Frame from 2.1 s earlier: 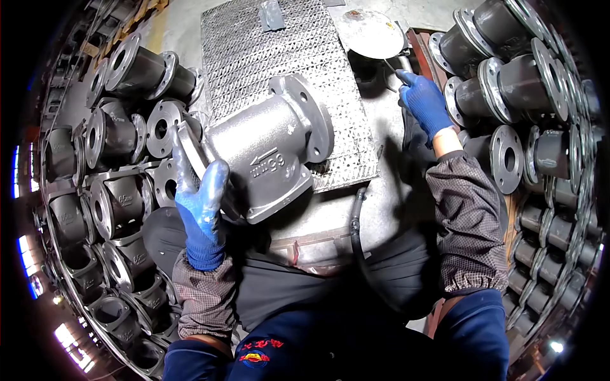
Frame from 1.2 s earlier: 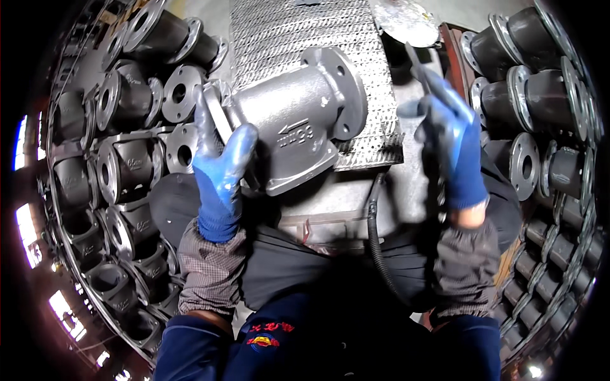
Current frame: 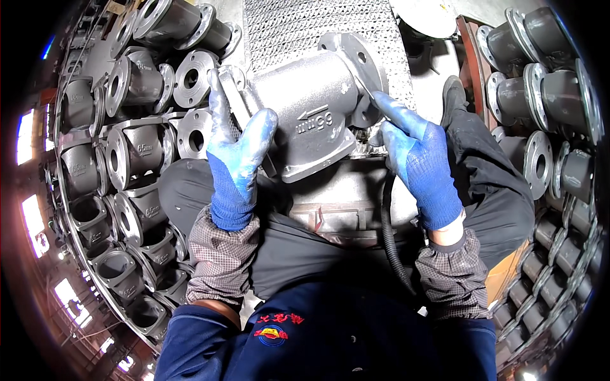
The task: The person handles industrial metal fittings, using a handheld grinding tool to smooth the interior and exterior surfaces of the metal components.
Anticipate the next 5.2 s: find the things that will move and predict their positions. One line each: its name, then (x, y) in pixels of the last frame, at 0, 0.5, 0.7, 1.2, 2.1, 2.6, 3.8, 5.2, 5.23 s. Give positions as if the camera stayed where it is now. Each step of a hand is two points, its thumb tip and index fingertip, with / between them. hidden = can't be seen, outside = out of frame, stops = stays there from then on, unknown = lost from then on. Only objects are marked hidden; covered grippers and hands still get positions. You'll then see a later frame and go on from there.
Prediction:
grey flanged cast metal valve body: (301, 105) (302, 104) (302, 104) (299, 107) (338, 90) (349, 125) (283, 167) (319, 112) (318, 112)
thin flat metal scraper blade: (366, 89) (366, 84) (364, 87) (361, 65) (441, 44) (434, 75) hidden (403, 68) (403, 68)
left hand: (271, 120)/(216, 79) (271, 121)/(225, 84) (268, 120)/(224, 84) (271, 126)/(254, 91) (346, 85)/(293, 32) (296, 102)/(299, 74) (234, 178)/(226, 128) (243, 104)/(265, 91) (242, 105)/(263, 93)
right hand: (389, 127)/(379, 101) (387, 117)/(377, 90) (385, 120)/(374, 94) (364, 88)/(355, 64) (420, 38)/(396, 33) (406, 69)/(397, 76) (349, 111)/(347, 74) (383, 90)/(383, 75) (383, 94)/(383, 77)

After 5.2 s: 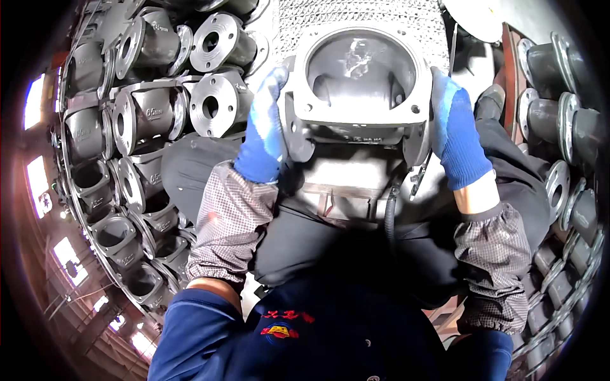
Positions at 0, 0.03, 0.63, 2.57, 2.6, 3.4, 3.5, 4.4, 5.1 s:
grey flanged cast metal valve body: (356, 93) (356, 93) (345, 97) (333, 112) (335, 112) (319, 95) (323, 93) (317, 118) (320, 120)
thin flat metal scraper blade: (451, 67) (451, 66) (445, 64) hidden hidden (314, 149) (328, 145) (445, 116) (408, 74)
pencil grinder with black flexible hose: (392, 198) (392, 198) hidden (424, 165) (423, 165) (285, 161) (284, 162) (430, 134) (407, 99)
left hand: (275, 71)/(300, 61) (274, 73)/(298, 63) (255, 83)/(280, 76) (288, 103)/(302, 75) (295, 103)/(310, 74) (279, 91)/(276, 51) (289, 92)/(287, 57) (295, 88)/(286, 43) (286, 96)/(291, 65)
right hand: (426, 84)/(429, 68) (426, 89)/(428, 71) (420, 95)/(421, 78) (436, 147)/(438, 146) (429, 151)/(431, 150) (280, 177)/(280, 146) (273, 163)/(283, 138) (439, 144)/(425, 107) (415, 98)/(408, 83)

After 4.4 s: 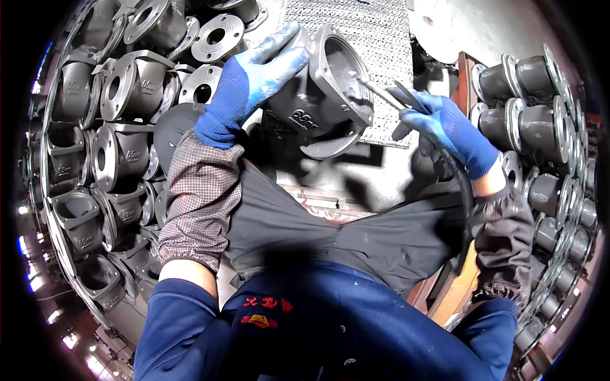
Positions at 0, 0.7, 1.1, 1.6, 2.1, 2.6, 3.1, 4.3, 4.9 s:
thin flat metal scraper blade: (410, 97) (379, 75) (376, 77) (384, 67) (382, 66) (385, 73) (390, 74) (401, 65) (365, 76)
pencil grinder with black flexible hose: (400, 108) (379, 91) (377, 91) (376, 79) (376, 78) (384, 81) (389, 81) (391, 69) (364, 80)
left hand: (304, 66)/(301, 34) (292, 73)/(305, 48) (293, 76)/(307, 52) (295, 67)/(302, 40) (292, 74)/(307, 50) (299, 73)/(311, 46) (302, 77)/(312, 45) (289, 73)/(302, 52) (278, 75)/(287, 52)
right hand: (408, 114)/(393, 95) (385, 92)/(378, 84) (383, 92)/(377, 88) (387, 82)/(378, 74) (388, 79)/(378, 72) (398, 83)/(386, 81) (401, 84)/(399, 85) (402, 71)/(391, 66) (375, 89)/(362, 82)

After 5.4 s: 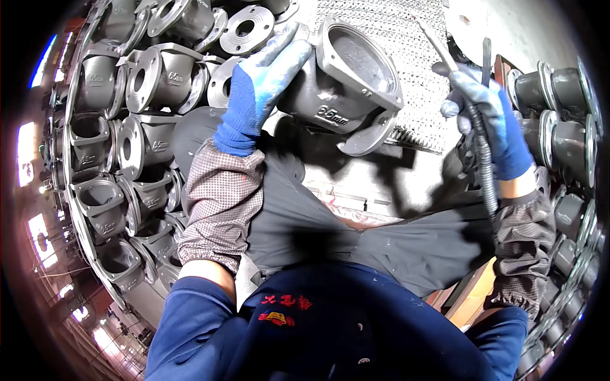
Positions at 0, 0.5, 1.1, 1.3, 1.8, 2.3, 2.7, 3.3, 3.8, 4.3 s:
grey flanged cast metal valve body: (338, 88) (332, 77) (336, 69) (346, 74) (357, 82) (357, 84) (356, 65) stops
thin flat metal scraper blade: (486, 69) (414, 79) (419, 66) (430, 69) (438, 80) (454, 65) (447, 44) (447, 57) (393, 96) (371, 83)
pencil grinder with black flexible hose: (456, 74) (399, 118) (406, 106) (415, 110) (422, 114) (435, 96) (433, 75) (428, 87) (359, 106) (345, 97)
left hand: (299, 70)/(313, 47) (275, 62)/(284, 34) (271, 39)/(282, 36) (280, 39)/(304, 41) (295, 58)/(312, 59) (290, 54)/(293, 39) (284, 16)/(306, 15) (286, 41)/(303, 39) (294, 48)/(304, 42) (293, 51)/(299, 44)
right hand: (461, 73)/(442, 75) (395, 84)/(386, 84) (398, 65)/(388, 65) (409, 70)/(401, 68) (418, 76)/(410, 75) (432, 67)/(418, 62) (426, 46)/(413, 41) (426, 58)/(418, 60) (367, 113)/(356, 95) (352, 106)/(340, 95)

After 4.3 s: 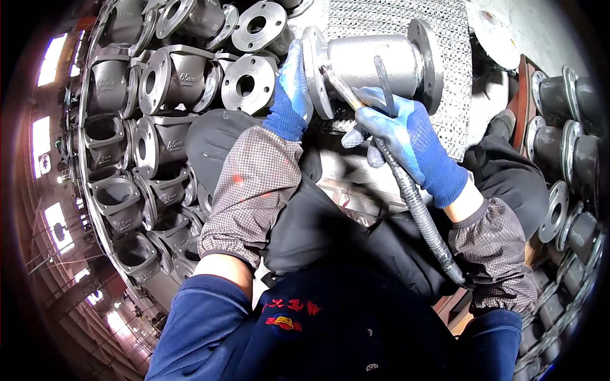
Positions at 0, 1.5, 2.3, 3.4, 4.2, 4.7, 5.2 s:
grey flanged cast metal valve body: (372, 67) (370, 61) (368, 71) (374, 105) (363, 100) (405, 110) (425, 116)
thin flat metal scraper blade: (385, 90) (383, 63) (466, 41) (426, 156) (456, 76) (483, 98) (493, 121)
pencil grinder with black flexible hose: (357, 105) (359, 82) (430, 53) (451, 105) (432, 112) (457, 147) (482, 128)
left hand: (304, 51)/(312, 42) (319, 67)/(327, 57) (305, 58)/(316, 47) (323, 51)/(323, 26) (298, 40)/(314, 41) (389, 56)/(384, 39) (448, 63)/(407, 21)
right hand: (364, 115)/(353, 100) (363, 88)/(353, 73) (428, 55)/(421, 36) (438, 71)/(429, 70) (432, 80)/(427, 80) (464, 101)/(458, 100) (481, 105)/(476, 102)

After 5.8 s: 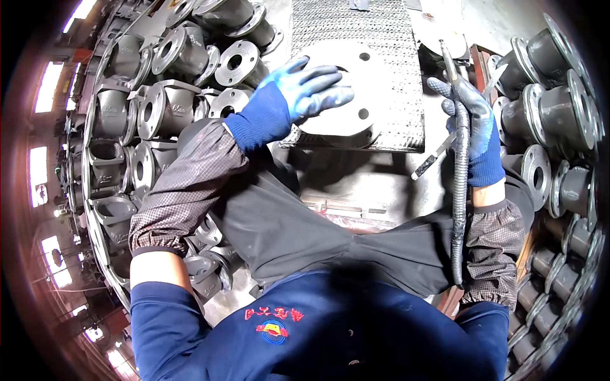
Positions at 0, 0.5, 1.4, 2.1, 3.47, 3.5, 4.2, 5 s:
grey flanged cast metal valve body: (338, 103) (323, 95) (323, 95) (349, 97) (395, 98) (399, 96) (569, 195) hidden
thin flat metal scraper blade: (457, 130) (438, 116) (456, 98) (452, 78) hidden hidden (581, 239) hidden
pencil grinder with black flexible hose: (457, 93) (398, 137) (440, 130) (422, 194) stops
left hand: (323, 99)/(350, 89) (398, 119)/(412, 107) (304, 35)/(311, 34) (359, 69)/(351, 68) (338, 66)/(343, 44) (341, 63)/(348, 40) (573, 168)/(564, 162) (425, 122)/(412, 120)
right hand: (466, 82)/(447, 75) (414, 142)/(388, 133) (441, 109)/(435, 115) (430, 88)/(424, 88) (416, 81)/(411, 84) (420, 82)/(416, 86) (574, 211)/(577, 208) (580, 221)/(580, 222)

